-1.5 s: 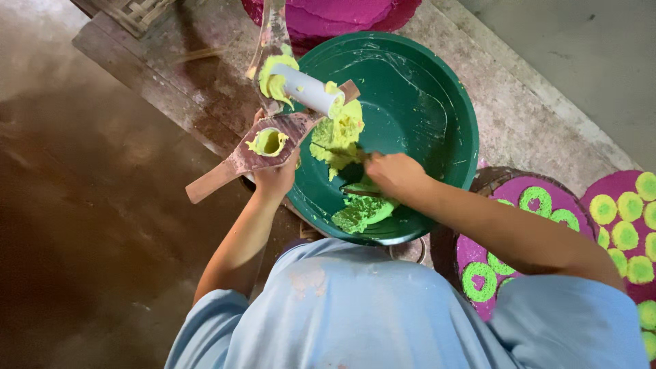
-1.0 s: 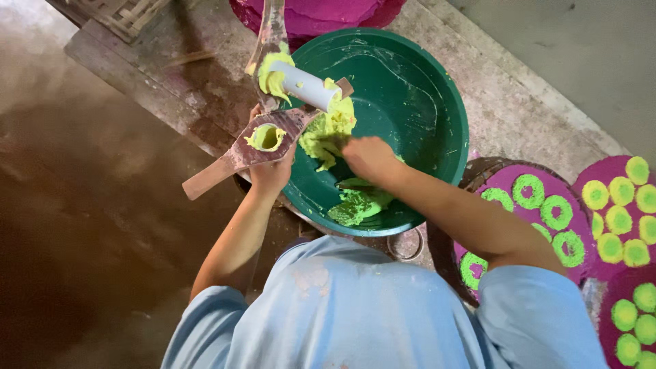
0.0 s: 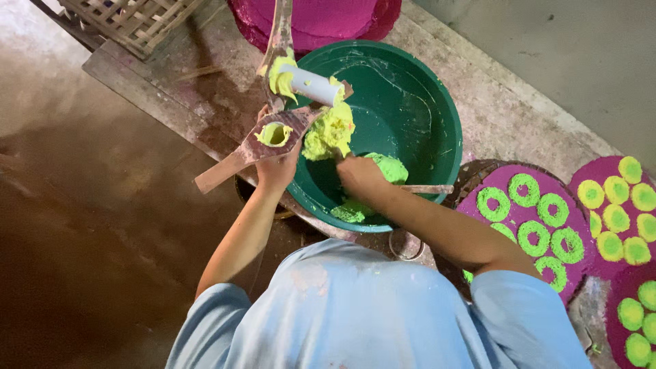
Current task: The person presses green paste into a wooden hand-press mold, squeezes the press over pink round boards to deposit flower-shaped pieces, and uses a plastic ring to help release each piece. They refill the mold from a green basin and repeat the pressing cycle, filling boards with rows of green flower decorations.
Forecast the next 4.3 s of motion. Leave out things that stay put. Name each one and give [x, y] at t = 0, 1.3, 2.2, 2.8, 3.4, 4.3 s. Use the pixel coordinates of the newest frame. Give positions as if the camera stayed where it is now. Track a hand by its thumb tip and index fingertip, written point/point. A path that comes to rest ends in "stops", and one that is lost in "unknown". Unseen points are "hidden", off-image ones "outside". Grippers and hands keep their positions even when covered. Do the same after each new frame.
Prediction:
wooden hand press with yellow paste: [277, 123] [318, 132] [296, 111] [286, 89] [257, 101] [513, 323]
wooden spatula for yellow paste: [337, 155] [346, 140] [336, 127] [327, 99] [344, 129] [375, 139]
left hand: [300, 130]/[297, 111] [328, 148]/[326, 113] [303, 121]/[300, 90] [309, 84]/[293, 62] [277, 129]/[266, 100] [493, 327]/[502, 299]
right hand: [343, 175]/[343, 175] [380, 157]/[374, 146] [376, 157]/[374, 136] [346, 130]/[338, 102] [355, 135]/[357, 134] [525, 350]/[556, 349]

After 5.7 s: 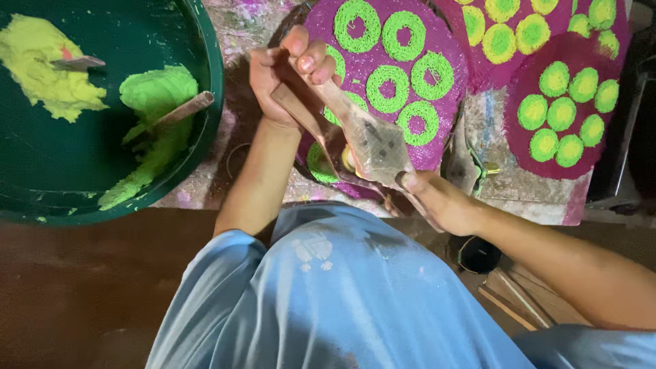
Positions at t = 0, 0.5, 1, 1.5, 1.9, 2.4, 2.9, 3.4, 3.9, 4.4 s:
wooden hand press with yellow paste: [371, 149] [408, 120] [399, 105] [382, 53] [366, 50] [463, 89] [504, 104] [399, 109] [383, 104] [430, 129]
pink round sheet with green flower rings: [384, 87] [384, 87] [384, 87] [384, 87] [384, 87] [363, 97] [369, 92] [387, 102] stops
round woven bamboo tray: [297, 31] [297, 31] [297, 31] [297, 31] [297, 31] [293, 35] [327, 1] [400, 3] stops
left hand: [272, 52]/[293, 57] [298, 0]/[328, 5] outside outside outside [275, 79]/[266, 48] [293, 37]/[301, 5] [295, 2]/[339, 16] [280, 11]/[311, 30] [359, 35]/[376, 51]
right hand: [416, 176]/[400, 209] [460, 154]/[415, 149] [429, 134]/[416, 164] [425, 85]/[407, 113] [397, 77]/[388, 102] [486, 136]/[432, 116] [518, 159]/[467, 140] [438, 124]/[416, 152] [413, 126]/[411, 152] [464, 155]/[452, 184]

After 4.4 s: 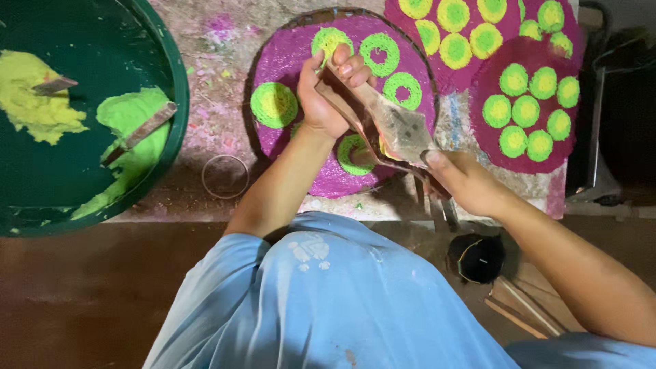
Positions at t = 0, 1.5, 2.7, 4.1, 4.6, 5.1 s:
wooden hand press with yellow paste: [396, 131] [413, 106] [431, 75] [224, 301] [9, 211] outside
wooden spatula for yellow paste: [54, 86] [54, 86] [54, 86] [54, 86] [54, 86] [121, 89]
lump of yellow paste: [34, 96] [34, 96] [34, 96] [34, 96] [34, 96] [96, 107]
left hand: [317, 49]/[334, 62] [354, 7]/[373, 28] outside [213, 305]/[217, 291] outside/[8, 208] [19, 127]/outside
right hand: [432, 154]/[427, 185] [439, 129]/[427, 152] [460, 98]/[454, 124] [271, 301]/[282, 248] [173, 123]/[176, 118] [133, 101]/[134, 88]

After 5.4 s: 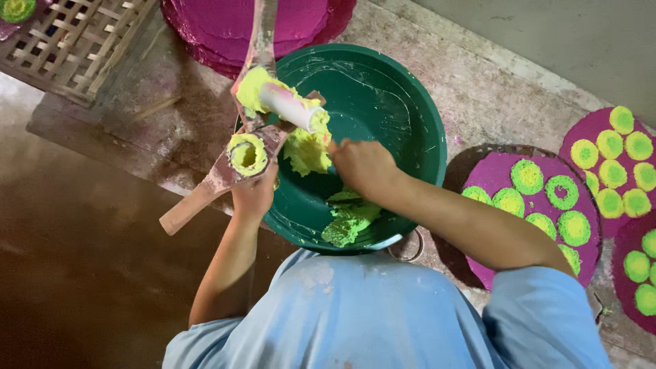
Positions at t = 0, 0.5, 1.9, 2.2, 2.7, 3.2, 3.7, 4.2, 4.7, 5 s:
wooden hand press with yellow paste: [252, 141] [254, 141] [281, 127] [291, 126] [314, 164] [313, 155] [268, 120] [343, 152] [445, 246] [486, 313]
wooden spatula for yellow paste: [330, 150] [328, 186] [338, 146] [336, 153] [333, 175] [338, 163] [316, 156] [318, 161] [320, 167] [320, 167]
left hand: [274, 156]/[257, 126] [278, 154]/[259, 123] [314, 128]/[287, 80] [308, 119]/[267, 73] [331, 170]/[328, 126] [325, 166]/[325, 122] [287, 121]/[266, 87] [318, 201]/[345, 166] [408, 249]/[415, 204] [442, 295]/[449, 273]
right hand: [342, 160]/[342, 156] [346, 198]/[345, 194] [367, 173]/[354, 146] [356, 174]/[345, 146] [360, 182]/[359, 172] [362, 178]/[360, 164] [335, 175]/[327, 155] [399, 113]/[354, 78] [489, 277]/[514, 242] [501, 328]/[519, 311]

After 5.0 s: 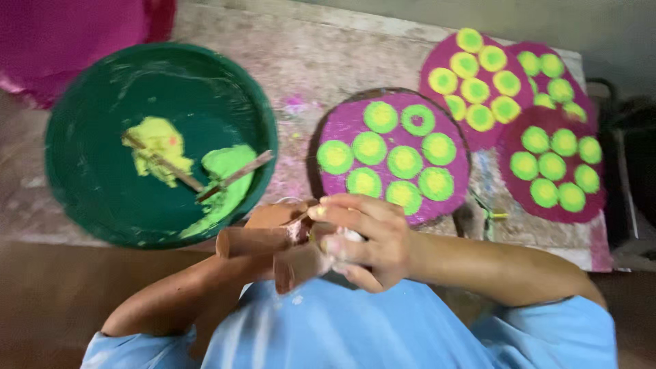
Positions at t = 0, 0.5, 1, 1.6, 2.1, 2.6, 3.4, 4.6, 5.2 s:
wooden hand press with yellow paste: [308, 246] [436, 158] [490, 115] [447, 106] [434, 82] [306, 42] [314, 61] stops
pink round sheet with green flower rings: [392, 159] [392, 159] [392, 159] [392, 159] [392, 159] [392, 159] [381, 163] [412, 160] [559, 213]
left hand: [322, 250]/[329, 227] [359, 147]/[404, 89] [420, 66]/[435, 47] [394, 41]/[409, 35] outside outside [318, 110]/[316, 103] [337, 112]/[336, 106] [529, 155]/[530, 145]
right hand: [340, 257]/[328, 233] [471, 200]/[414, 203] [525, 145]/[474, 163] [469, 137]/[450, 166] [464, 124]/[416, 131] [468, 184]/[472, 166] [441, 164]/[452, 157] [472, 151]/[475, 146] [641, 227]/[655, 226]

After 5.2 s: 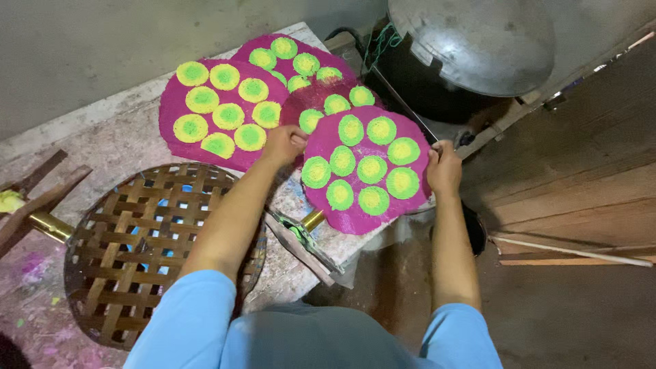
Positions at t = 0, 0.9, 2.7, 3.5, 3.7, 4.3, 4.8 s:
wooden hand press with green paste: [299, 241] [307, 229] [200, 230] [264, 232] [316, 215] [309, 196] [278, 186]
pink round sheet with green flower rings: [366, 169] [345, 160] stops
plain pink round sheet: hidden hidden outside hidden hidden [198, 221] [202, 217]
left hand: [315, 135]/[312, 125] [91, 367]/[70, 360] unknown
right hand: [426, 136]/[433, 129] [338, 242]/[343, 203] [247, 224]/[264, 207] [302, 245]/[311, 236] [336, 232]/[345, 217] [329, 219]/[338, 205] [307, 212]/[312, 196]

